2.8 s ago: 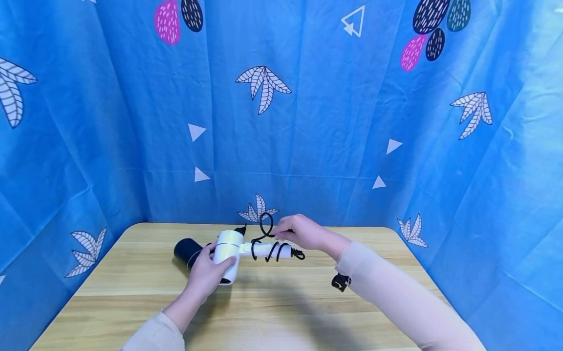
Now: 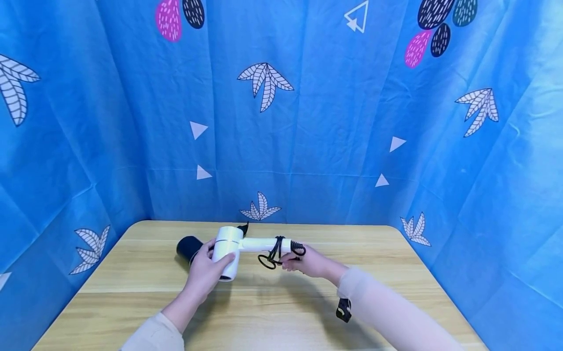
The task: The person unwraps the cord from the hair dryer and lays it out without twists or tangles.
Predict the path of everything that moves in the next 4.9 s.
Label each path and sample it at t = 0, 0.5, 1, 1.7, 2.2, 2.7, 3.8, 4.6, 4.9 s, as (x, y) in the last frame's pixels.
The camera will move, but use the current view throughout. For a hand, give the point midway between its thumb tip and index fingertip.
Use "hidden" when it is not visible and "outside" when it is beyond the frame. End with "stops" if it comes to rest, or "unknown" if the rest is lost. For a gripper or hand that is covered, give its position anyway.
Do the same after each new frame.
black power cord with plug: (274, 255) (272, 260) (271, 264) (270, 263) (266, 252) (270, 241) (277, 242) (283, 246) (284, 247)
right hand: (279, 267) (276, 273) (277, 276) (277, 271) (273, 259) (272, 246) (281, 238) (288, 248) (293, 251)

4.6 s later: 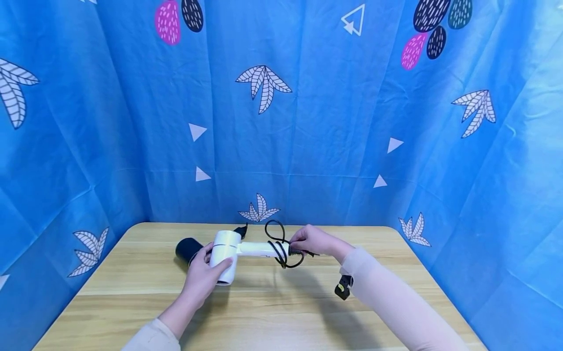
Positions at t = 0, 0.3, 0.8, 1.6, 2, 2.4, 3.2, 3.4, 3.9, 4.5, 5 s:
white hair dryer: (233, 253) (232, 252) (227, 251) (221, 252) stops
black power cord with plug: (281, 248) (283, 248) (286, 251) (288, 256) (290, 256) (293, 256) (300, 265) (302, 268) (305, 273) (309, 274) (310, 275)
left hand: (217, 252) (216, 252) (211, 251) (205, 252) stops
right hand: (287, 249) (292, 253) (298, 258) (306, 263) (310, 263) (314, 264) (330, 269) (333, 269) (338, 272) (343, 275) (342, 273)

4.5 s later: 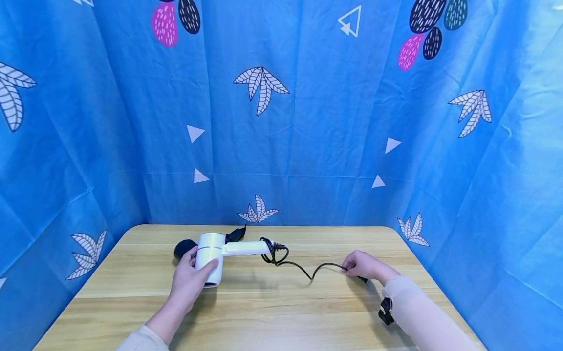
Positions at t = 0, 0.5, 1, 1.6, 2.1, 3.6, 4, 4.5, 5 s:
black power cord with plug: (308, 275) (309, 276) (310, 275) (311, 275) (310, 275) (310, 275) (310, 275) (304, 267) (293, 259)
right hand: (342, 275) (341, 274) (341, 272) (340, 268) (334, 265) (303, 255) (293, 255) (284, 260) (282, 265)

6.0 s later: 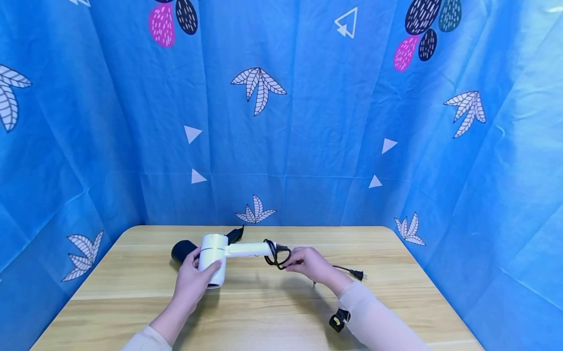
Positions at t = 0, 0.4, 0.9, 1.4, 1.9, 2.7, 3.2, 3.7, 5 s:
black power cord with plug: (287, 264) (289, 266) (290, 258) (289, 249) (290, 244) (288, 252) (290, 267) (297, 273) (304, 225)
right hand: (280, 270) (286, 268) (289, 261) (290, 252) (290, 247) (287, 257) (291, 271) (299, 278) (327, 242)

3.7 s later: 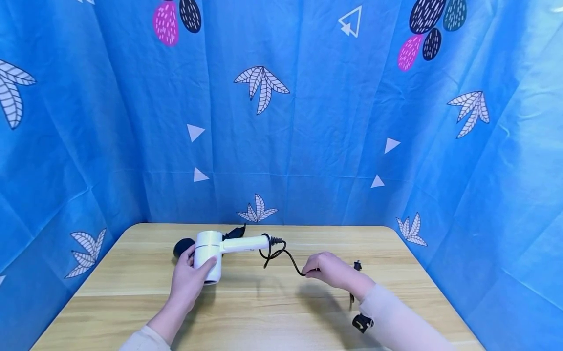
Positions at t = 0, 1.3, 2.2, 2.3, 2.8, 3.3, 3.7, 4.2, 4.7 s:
white hair dryer: (216, 251) (217, 254) (216, 254) (215, 253) (209, 253) (203, 252) (200, 252) (192, 254) (185, 256)
black power cord with plug: (299, 272) (306, 224) (317, 218) (318, 219) (325, 224) (327, 228) (328, 232) (326, 240) (326, 249)
left hand: (198, 253) (199, 255) (198, 255) (197, 255) (190, 255) (184, 253) (180, 253) (172, 256) (166, 258)
right hand: (301, 277) (329, 241) (342, 231) (344, 232) (355, 233) (360, 236) (362, 238) (366, 242) (375, 245)

